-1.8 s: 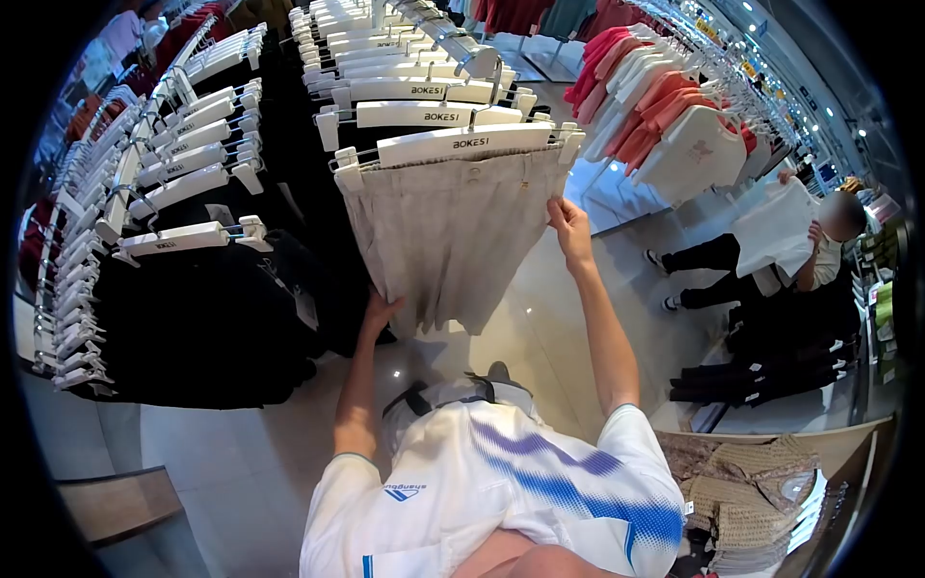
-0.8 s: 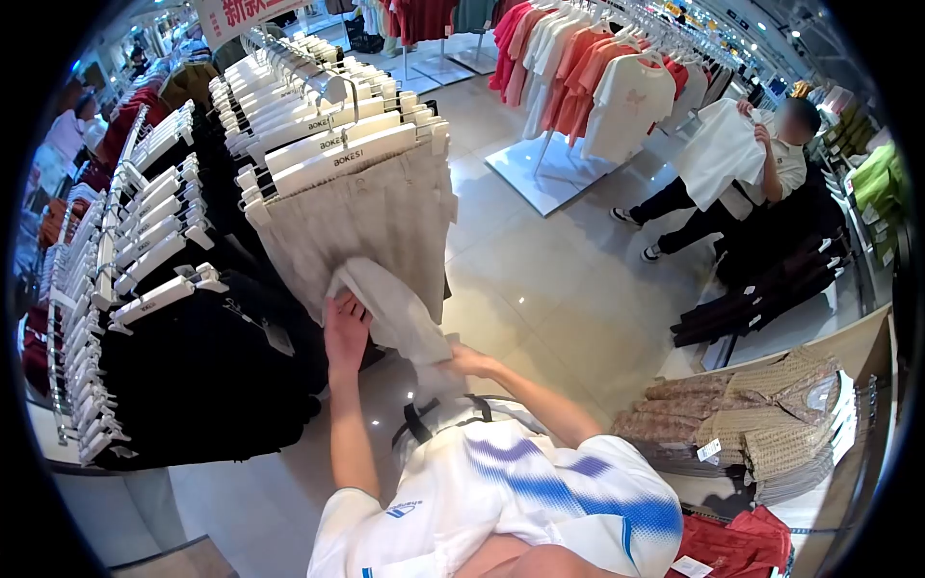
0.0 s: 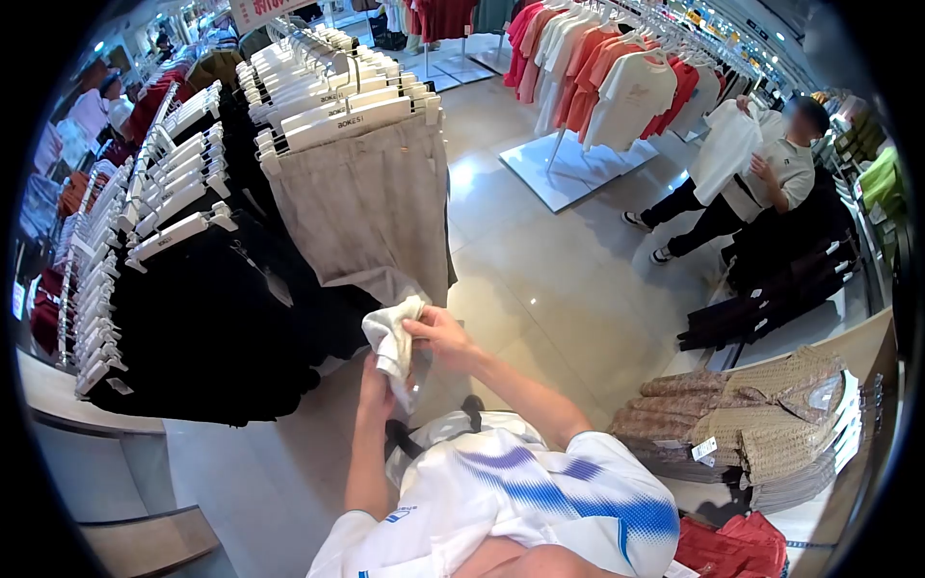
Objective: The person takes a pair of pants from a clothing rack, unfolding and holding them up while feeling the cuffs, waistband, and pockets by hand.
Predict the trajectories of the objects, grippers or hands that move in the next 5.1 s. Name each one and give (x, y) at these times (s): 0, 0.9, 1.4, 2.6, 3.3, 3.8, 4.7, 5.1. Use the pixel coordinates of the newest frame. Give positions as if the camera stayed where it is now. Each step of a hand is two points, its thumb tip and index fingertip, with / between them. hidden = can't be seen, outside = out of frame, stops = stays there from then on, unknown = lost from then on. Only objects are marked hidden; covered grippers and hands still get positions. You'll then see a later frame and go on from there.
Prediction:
light beige pants on a white clip hanger: (369, 217) (338, 217) (345, 220) (345, 228) (350, 225) (340, 225) (333, 219) (362, 201)
left hand: (381, 343)/(399, 348) (339, 284)/(341, 281) (349, 320)/(341, 301) (344, 311)/(341, 306) (333, 325)/(341, 317) (325, 321)/(318, 320) (297, 297)/(316, 298) (329, 299)/(344, 292)
right hand: (406, 321)/(398, 317) (370, 305)/(383, 272) (379, 297)/(371, 291) (375, 305)/(364, 311) (398, 297)/(388, 298) (389, 285)/(375, 295) (355, 325)/(358, 314) (404, 243)/(379, 255)

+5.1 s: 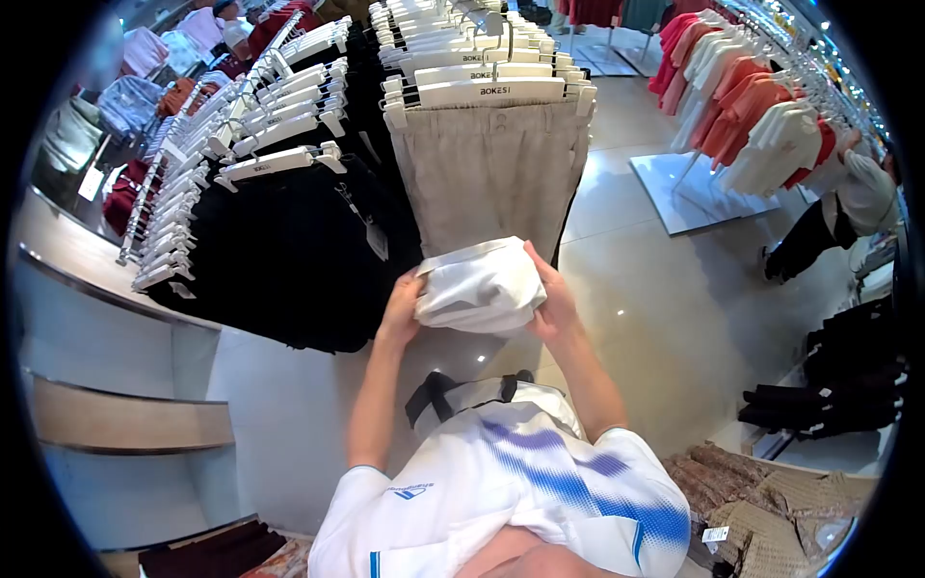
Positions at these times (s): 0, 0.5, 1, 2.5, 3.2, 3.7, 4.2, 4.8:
light beige pants on a white clip hanger: (491, 181) (507, 178) (503, 173) (485, 181) (589, 174) (614, 184) (628, 226) (683, 200)
left hand: (429, 272)/(446, 269) (435, 243)/(463, 243) (475, 302)/(460, 263) (467, 324)/(459, 311) (401, 346)/(395, 347) (423, 362)/(427, 367) (431, 335)/(434, 325) (400, 348)/(406, 350)
right hand: (528, 242)/(497, 247) (518, 316)/(505, 286) (556, 242)/(529, 236) (526, 96)/(538, 81) (734, 135)/(751, 126) (825, 170)/(842, 156) (795, 194)/(813, 174) (845, 178)/(854, 172)

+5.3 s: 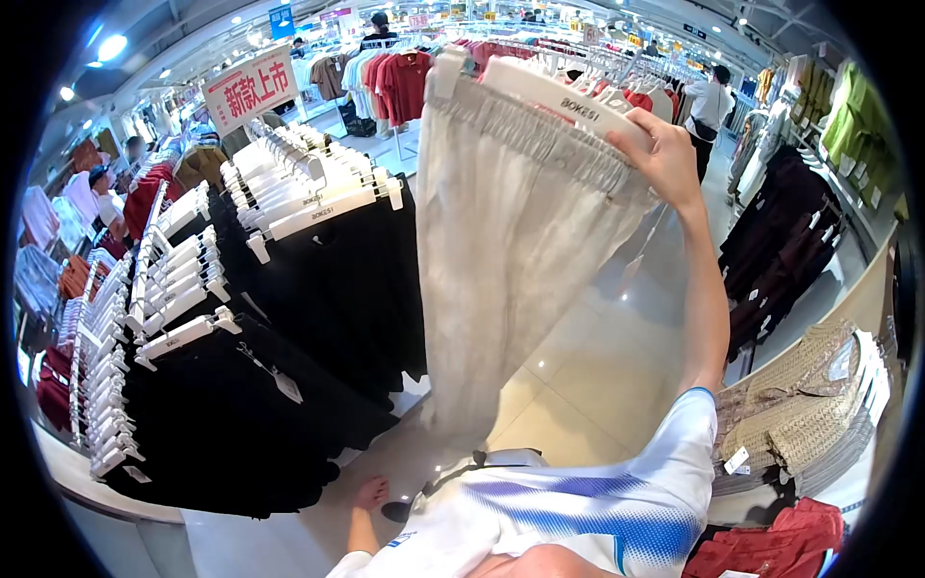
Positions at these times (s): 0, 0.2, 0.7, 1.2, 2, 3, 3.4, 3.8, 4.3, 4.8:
light beige pants on a white clip hanger: (513, 231) (510, 254) (513, 274) (516, 211) (497, 253) (486, 294) (469, 301) (461, 318) (465, 332) (469, 326)
left hand: (382, 469)/(381, 482) (421, 430)/(416, 433) (468, 350)/(433, 316) (438, 416)/(435, 401) (407, 406)/(403, 404) (457, 218)/(418, 201) (436, 221)/(392, 210) (429, 246)/(387, 226) (440, 259)/(401, 239) (438, 258)/(398, 239)
right hand: (613, 132)/(625, 122) (573, 166)/(589, 145) (592, 165)/(608, 139) (655, 94)/(657, 83) (580, 120)/(590, 101) (564, 217)/(571, 196) (538, 266)/(531, 262) (530, 286)/(496, 285) (504, 325)/(484, 315) (504, 315)/(486, 304)

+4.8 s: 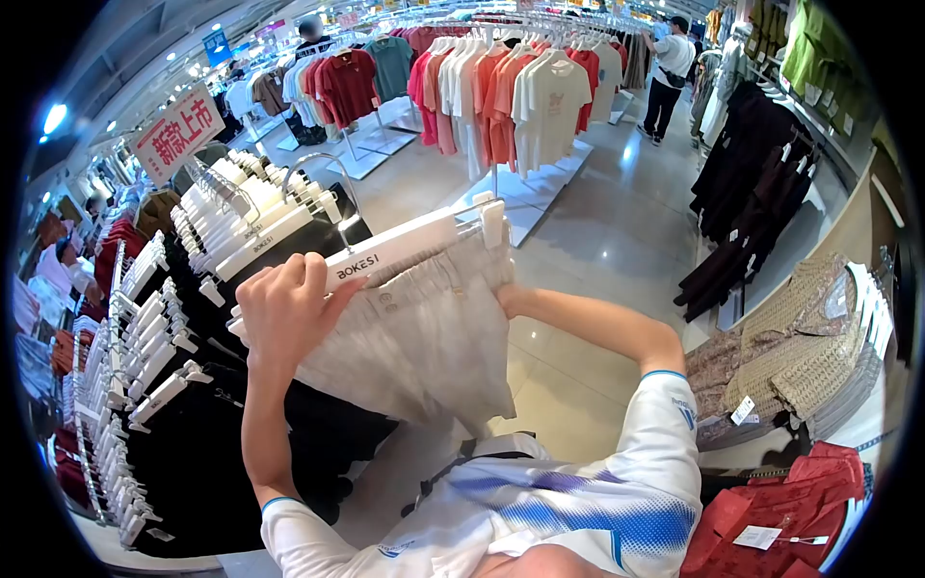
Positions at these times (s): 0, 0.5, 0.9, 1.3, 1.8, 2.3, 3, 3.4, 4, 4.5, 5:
light beige pants on a white clip hanger: (416, 340) (417, 333) (413, 338) (415, 348) (418, 360) (415, 367) (430, 381) (436, 388) (440, 359) (418, 358) (401, 342)
left hand: (361, 280)/(314, 269) (338, 274)/(290, 272) (325, 279)/(282, 274) (330, 291)/(280, 287) (323, 301)/(271, 296) (326, 316)/(273, 309) (365, 324)/(317, 303) (371, 322)/(331, 285) (437, 397)/(402, 310) (375, 339)/(358, 317) (312, 329)/(298, 300)
right hand: (457, 316)/(439, 306) (496, 299)/(475, 296) (491, 322)/(497, 323) (484, 333)/(509, 325) (491, 329)/(485, 311) (524, 309)/(513, 284) (449, 322)/(425, 294) (413, 339)/(394, 331) (420, 275)/(411, 284) (386, 310)/(374, 268) (460, 289)/(447, 212)

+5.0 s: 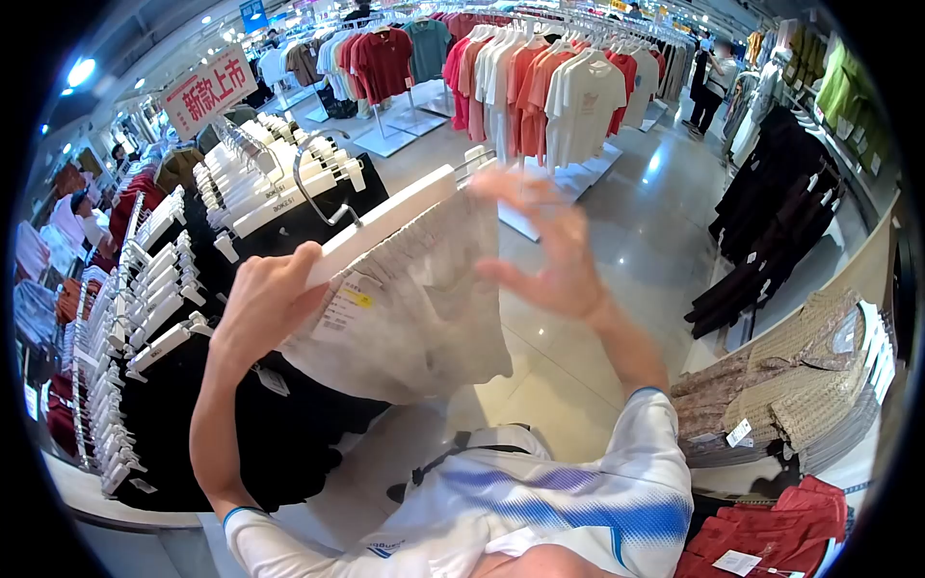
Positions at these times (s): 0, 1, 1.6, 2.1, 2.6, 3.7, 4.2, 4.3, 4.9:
light beige pants on a white clip hanger: (412, 311) (394, 302) (393, 222) (385, 214) (395, 226) (371, 324) (373, 313) stops
left hand: (324, 287)/(314, 256) (206, 343)/(157, 327) (390, 395)/(382, 378) (374, 453)/(372, 448) (360, 463)/(354, 461) (453, 334)/(444, 315) (463, 325)/(439, 319) (459, 320)/(434, 316) (491, 317)/(471, 299)
right hand: (480, 259)/(476, 182) (445, 195)/(472, 160) (485, 28)/(518, 8) outside (468, 28)/(497, 11) (373, 214)/(405, 172) (387, 212)/(417, 171) (388, 212)/(419, 169) (397, 197)/(434, 160)

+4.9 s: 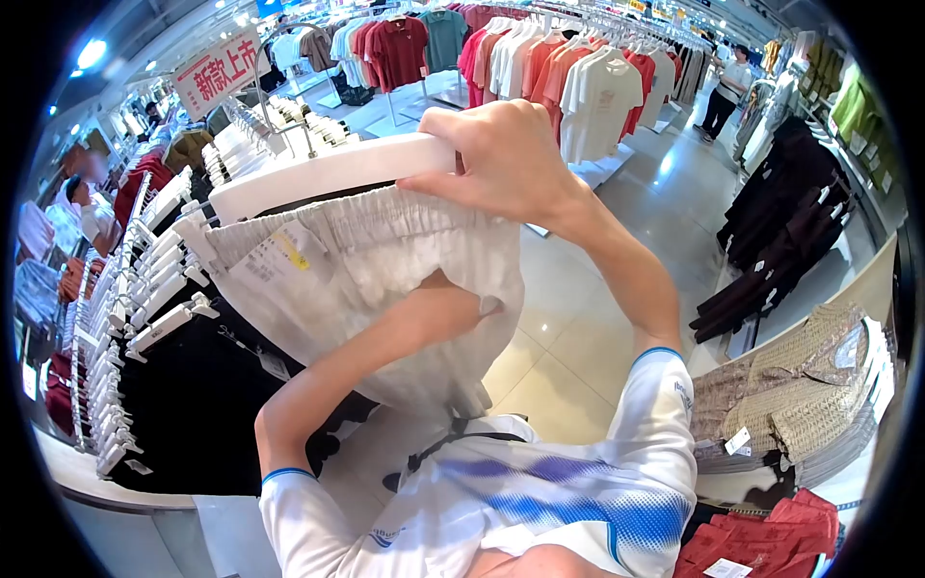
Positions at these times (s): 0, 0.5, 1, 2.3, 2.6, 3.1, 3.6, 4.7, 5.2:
light beige pants on a white clip hanger: (387, 296) (395, 288) (392, 294) (393, 345) (386, 360) (400, 334) (407, 330) (360, 286) (361, 290)
left hand: (500, 309)/(481, 290) (452, 319)/(460, 309) (459, 326)/(461, 317) (302, 329)/(288, 316) (313, 348)/(317, 311) (394, 299)/(401, 292) (389, 236)/(392, 235) (305, 328)/(265, 311) (283, 313)/(293, 304)
right hand: (412, 181)/(452, 145) (420, 178)/(462, 143) (418, 183)/(452, 145) (451, 221)/(460, 183) (435, 235)/(437, 196) (391, 218)/(375, 191) (434, 236)/(422, 220) (401, 173)/(412, 143) (407, 162)/(418, 138)

